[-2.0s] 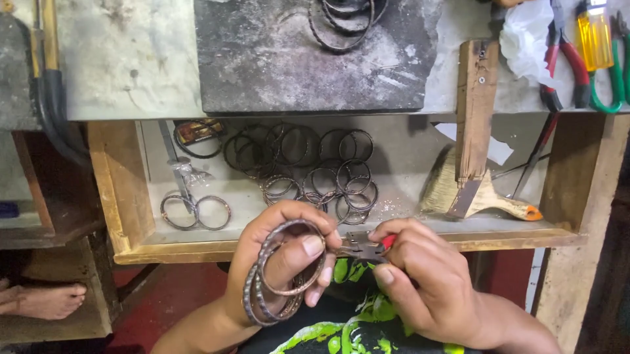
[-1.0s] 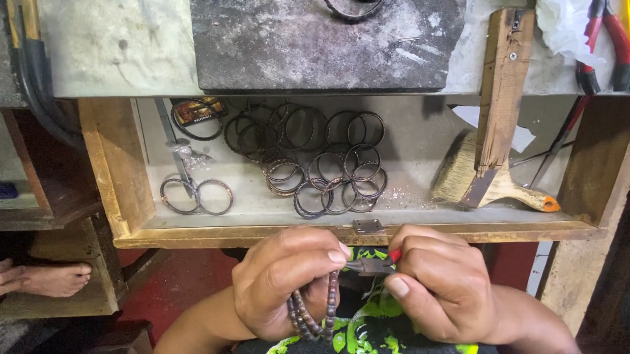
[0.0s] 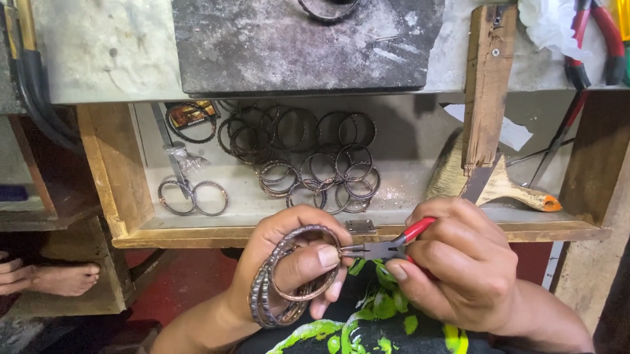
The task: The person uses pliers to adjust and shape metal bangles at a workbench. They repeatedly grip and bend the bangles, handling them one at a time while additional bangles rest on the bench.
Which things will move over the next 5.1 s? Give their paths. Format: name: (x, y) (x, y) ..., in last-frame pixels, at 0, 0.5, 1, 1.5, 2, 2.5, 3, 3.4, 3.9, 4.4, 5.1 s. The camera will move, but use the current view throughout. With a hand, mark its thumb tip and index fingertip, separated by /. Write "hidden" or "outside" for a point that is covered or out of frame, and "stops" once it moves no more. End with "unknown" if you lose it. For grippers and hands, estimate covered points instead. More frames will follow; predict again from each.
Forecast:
red-handled round-nose pliers: (392, 250) (397, 249) (419, 265) (457, 309) (401, 261) (395, 264) (394, 265) (396, 269) (399, 272) (402, 247) (397, 260)
bunch of patterned metal bangles: (274, 293) (273, 295) (269, 299) (270, 299) (281, 302) (286, 311) (297, 314) (297, 318) (303, 319) (284, 301) (281, 301)
single patterned metal bangle: (305, 263) (311, 262) (311, 269) (311, 275) (314, 283) (315, 290) (324, 294) (323, 297) (330, 295) (308, 267) (311, 275)
left hand: (333, 252)/(347, 243) (336, 252)/(345, 238) (337, 255)/(344, 243) (336, 261)/(344, 250) (334, 260)/(341, 247) (333, 262)/(337, 251) (327, 261)/(334, 248) (320, 263)/(330, 248) (325, 266)/(332, 247) (328, 250)/(338, 231) (332, 255)/(342, 244)
right hand: (392, 263)/(412, 259) (393, 257)/(426, 258) (423, 293)/(431, 273) (433, 323)/(424, 290) (390, 293)/(414, 279) (380, 288)/(406, 279) (378, 285)/(405, 279) (381, 292)/(407, 286) (385, 287)/(420, 295) (397, 269)/(425, 275) (389, 275)/(422, 279)

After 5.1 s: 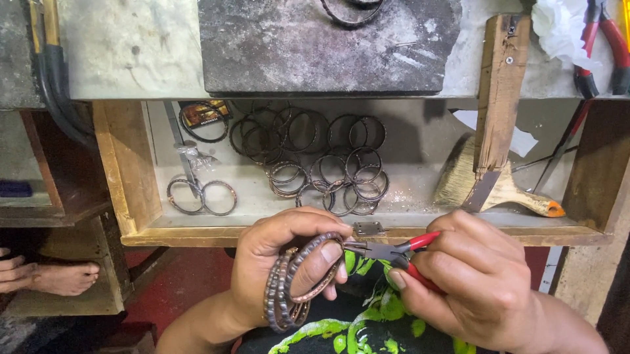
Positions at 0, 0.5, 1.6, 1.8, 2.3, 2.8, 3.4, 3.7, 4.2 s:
red-handled round-nose pliers: (400, 255) (382, 233) (386, 213) (386, 211) (413, 211) (393, 248) (367, 265) (398, 249) (391, 271)
bunch of patterned metal bangles: (285, 293) (282, 268) (288, 261) (290, 263) (280, 281) (283, 282) (288, 302) (270, 279) (274, 293)
single patterned metal bangle: (315, 267) (308, 234) (367, 254) (371, 252) (359, 243) (346, 214) (352, 231) (340, 213) (347, 228)
left hand: (336, 249)/(346, 238) (330, 219)/(343, 220) (348, 241)/(355, 248) (347, 249)/(357, 247) (332, 263)/(340, 255) (329, 249)/(331, 240) (333, 266)/(327, 255) (309, 241)/(314, 229) (314, 257)/(326, 243)
right hand: (392, 269)/(425, 274) (374, 248)/(402, 255) (374, 232)/(402, 243) (373, 228)/(399, 239) (397, 255)/(398, 217) (401, 276)/(396, 261) (390, 292)/(396, 290) (392, 280)/(397, 280) (390, 300)/(400, 285)

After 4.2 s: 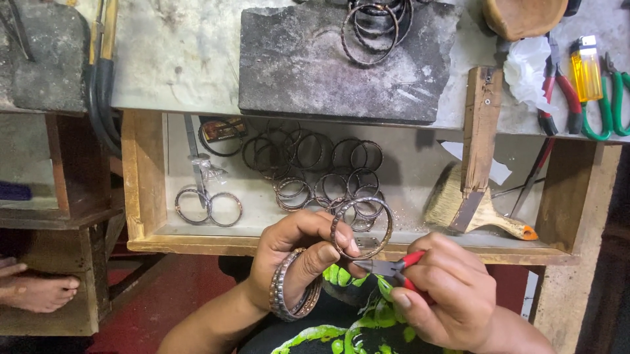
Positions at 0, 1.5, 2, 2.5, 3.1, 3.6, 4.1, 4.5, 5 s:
red-handled round-nose pliers: (397, 269) (416, 274) (402, 267) (399, 268) (399, 259) (446, 304) (448, 301) (423, 290) (411, 281)
bunch of patterned metal bangles: (294, 285) (304, 290) (307, 298) (294, 298) (299, 296) (307, 295) (305, 294) (307, 302) (306, 308)
single patterned metal bangle: (361, 228) (365, 229) (371, 237) (375, 255) (378, 253) (387, 247) (385, 250) (381, 249) (375, 246)
left hand: (332, 252)/(341, 242) (339, 255)/(345, 249) (347, 264)/(349, 256) (343, 263)/(350, 265) (353, 266)/(348, 266) (355, 260)/(354, 257) (352, 263)/(354, 261) (348, 269)/(357, 265) (350, 275)/(347, 261)
right hand: (398, 293)/(403, 284) (418, 291)/(437, 282) (402, 281)/(425, 283) (402, 280)/(429, 283) (402, 268)/(433, 270) (459, 322)/(461, 306) (455, 336)/(455, 309) (425, 320)/(445, 306) (410, 305)/(433, 298)

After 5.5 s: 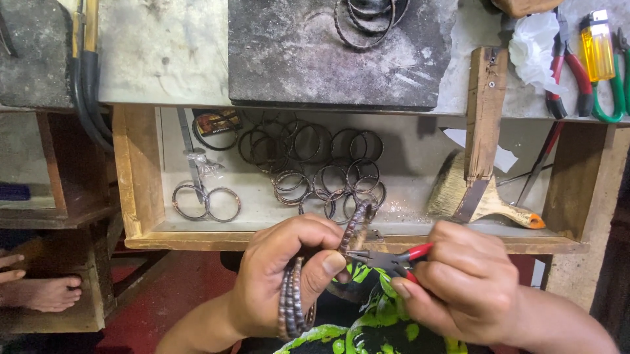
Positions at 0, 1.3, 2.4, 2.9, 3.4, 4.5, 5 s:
red-handled round-nose pliers: (399, 264) (385, 249) (385, 253) (385, 251) (400, 260) (414, 296) (450, 312)
bunch of patterned metal bangles: (295, 298) (286, 290) (284, 291) (284, 289) (289, 278) (294, 292) (293, 295)
single patterned metal bangle: (355, 232) (362, 243) (357, 246) (357, 244) (361, 227) (363, 234) (362, 233)
left hand: (337, 259)/(337, 248) (332, 254)/(336, 254) (337, 256)/(336, 262) (338, 255)/(336, 261) (330, 246)/(333, 240) (333, 255)/(345, 250) (330, 255)/(342, 252)
right hand: (395, 282)/(423, 283) (389, 264)/(411, 258) (388, 262)/(422, 267) (389, 259)/(425, 265) (417, 299)/(418, 274) (435, 286)/(431, 306) (443, 301)/(437, 295)

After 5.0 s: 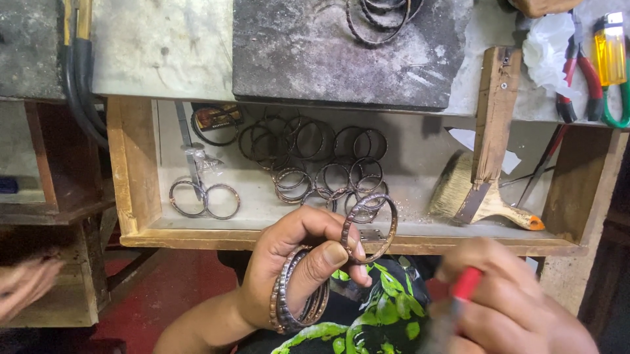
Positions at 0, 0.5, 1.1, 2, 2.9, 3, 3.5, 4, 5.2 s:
red-handled round-nose pliers: (453, 309) (435, 287) (380, 259) (403, 272) (404, 279) (403, 279) (399, 264) (400, 251) hidden
bunch of patterned metal bangles: (298, 290) (304, 294) (312, 300) (311, 306) (306, 312) (307, 312) (304, 297) (291, 289) (283, 247)
single patterned metal bangle: (370, 228) (361, 220) (375, 225) (360, 225) (353, 229) (353, 230) (348, 216) (367, 231) (316, 198)
left hand: (337, 251)/(349, 248) (334, 253)/(342, 246) (348, 260)/(357, 254) (341, 264)/(342, 253) (336, 271)/(334, 259) (336, 271)/(334, 259) (334, 258)/(333, 242) (333, 251)/(339, 243) (305, 207)/(309, 209)
right hand: (445, 298)/(440, 291) (436, 290)/(442, 299) (374, 285)/(407, 284) (397, 301)/(426, 293) (401, 316)/(448, 309) (406, 304)/(451, 310) (403, 292)/(432, 284) (415, 277)/(434, 267) outside

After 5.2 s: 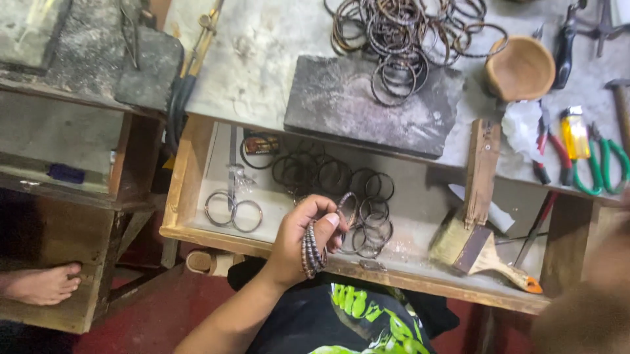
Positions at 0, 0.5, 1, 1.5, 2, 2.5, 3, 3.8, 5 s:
red-handled round-nose pliers: hidden (372, 217) (370, 213) (367, 213) (382, 213) (384, 210) (383, 208) (372, 230) (371, 232)
bunch of patterned metal bangles: (313, 250) (329, 274) (333, 273) (335, 276) (336, 282) (337, 288) (339, 281) (330, 273) (338, 283)
single patterned metal bangle: (346, 211) (357, 240) (357, 237) (356, 240) (363, 234) (367, 235) (365, 231) (361, 245) (364, 253)
left hand: (336, 217)/(339, 221) (349, 242)/(351, 232) (352, 245)/(348, 228) (351, 248)/(351, 230) (357, 254)/(355, 226) (358, 257)/(362, 238) (364, 257)/(358, 238) (356, 245)/(361, 234) (362, 256)/(368, 246)
right hand: (615, 184)/(629, 188) (368, 242)/(373, 230) (362, 241)/(366, 228) (360, 239)/(369, 234) (372, 233)/(379, 229) (375, 231)/(379, 226) (375, 226)/(380, 224) (363, 250)/(368, 242) (370, 253)/(372, 243)

